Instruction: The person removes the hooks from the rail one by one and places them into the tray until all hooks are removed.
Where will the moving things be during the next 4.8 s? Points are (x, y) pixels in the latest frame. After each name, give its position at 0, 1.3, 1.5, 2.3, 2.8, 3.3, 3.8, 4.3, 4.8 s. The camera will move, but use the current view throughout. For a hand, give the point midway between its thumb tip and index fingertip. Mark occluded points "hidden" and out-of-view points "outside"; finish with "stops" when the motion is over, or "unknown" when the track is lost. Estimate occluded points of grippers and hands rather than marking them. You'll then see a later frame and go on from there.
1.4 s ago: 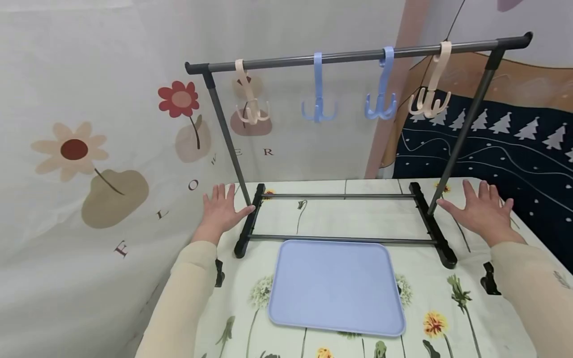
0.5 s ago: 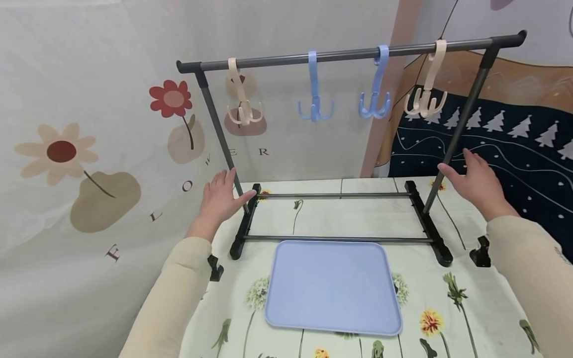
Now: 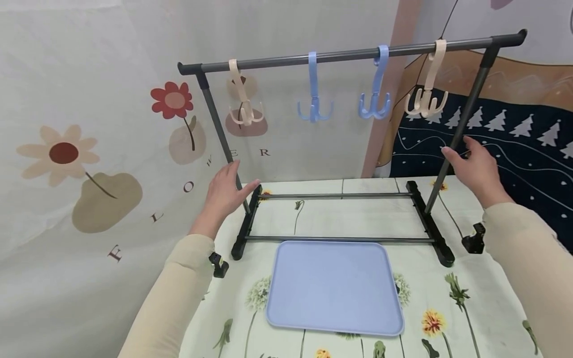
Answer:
beige four-prong hook: (243, 98) (243, 98) (243, 98) (243, 98) (238, 88) (239, 88) (236, 80) (229, 70) (233, 91)
left hand: (240, 170) (223, 124) (221, 111) (227, 93) (231, 89) (234, 91) (232, 81) (225, 69) (224, 90)
right hand: (453, 140) (444, 145) (444, 146) (443, 148) (442, 149) stops

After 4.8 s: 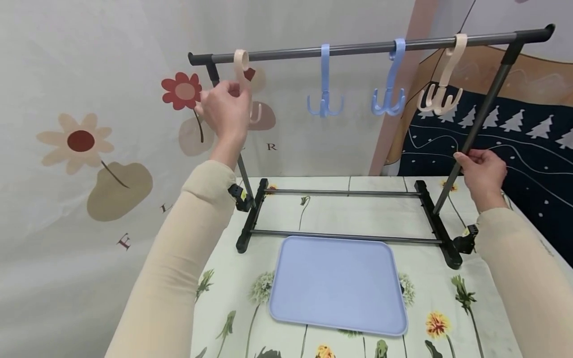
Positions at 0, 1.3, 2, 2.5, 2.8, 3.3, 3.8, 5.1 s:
beige four-prong hook: (244, 84) (330, 192) (359, 232) (364, 244) (365, 248) stops
left hand: (234, 82) (326, 190) (355, 229) (361, 240) (361, 244) (356, 240) (344, 226) (301, 149)

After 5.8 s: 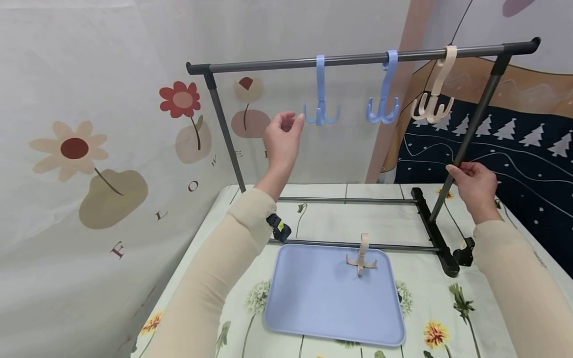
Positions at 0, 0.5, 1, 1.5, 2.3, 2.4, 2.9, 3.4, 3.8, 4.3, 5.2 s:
blue four-prong hook: (321, 97) (321, 97) (321, 97) (321, 91) (319, 78) (319, 76) (317, 81) (314, 106) (314, 132) (306, 172) (313, 226)
left hand: (291, 114) (302, 94) (312, 83) (315, 85) (313, 76) (312, 74) (311, 79) (308, 101) (309, 128) (299, 167) (308, 222)

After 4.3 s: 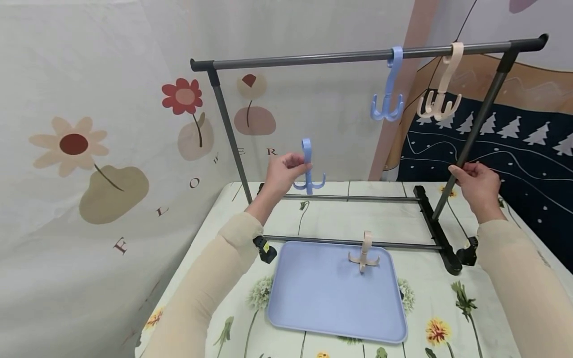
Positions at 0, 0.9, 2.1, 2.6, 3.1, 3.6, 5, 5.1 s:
blue four-prong hook: (309, 170) (315, 224) (318, 250) stops
left hand: (302, 165) (310, 220) (312, 244) (309, 243) (289, 224) (252, 194) (231, 168) (233, 168)

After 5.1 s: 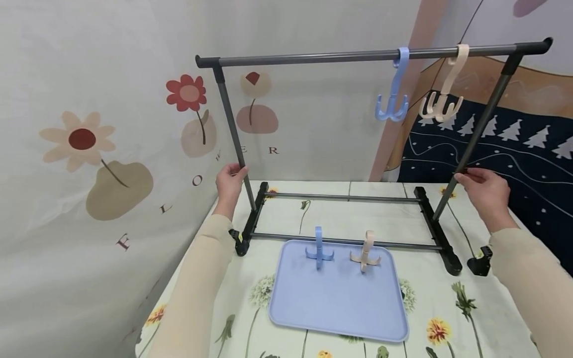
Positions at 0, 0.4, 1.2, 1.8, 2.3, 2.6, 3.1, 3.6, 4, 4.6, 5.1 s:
beige four-prong hook: (447, 87) (447, 87) (447, 87) (447, 87) (447, 87) (448, 83) (448, 82) (452, 76) (456, 61) (447, 77) (415, 113)
right hand: (459, 171) (463, 161) (466, 120) (460, 84) (446, 81) (443, 80) (441, 79) (446, 73) (453, 56) (441, 74) (406, 111)

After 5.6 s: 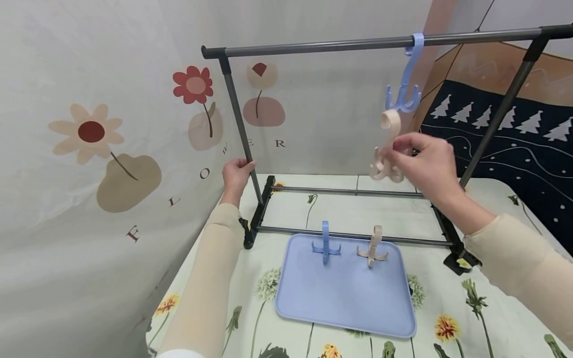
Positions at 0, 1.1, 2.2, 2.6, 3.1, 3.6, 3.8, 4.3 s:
beige four-prong hook: (390, 149) (328, 262) (322, 275) stops
right hand: (379, 150) (317, 262) (312, 274) (314, 266) (332, 236) (377, 160) (395, 137) (416, 90)

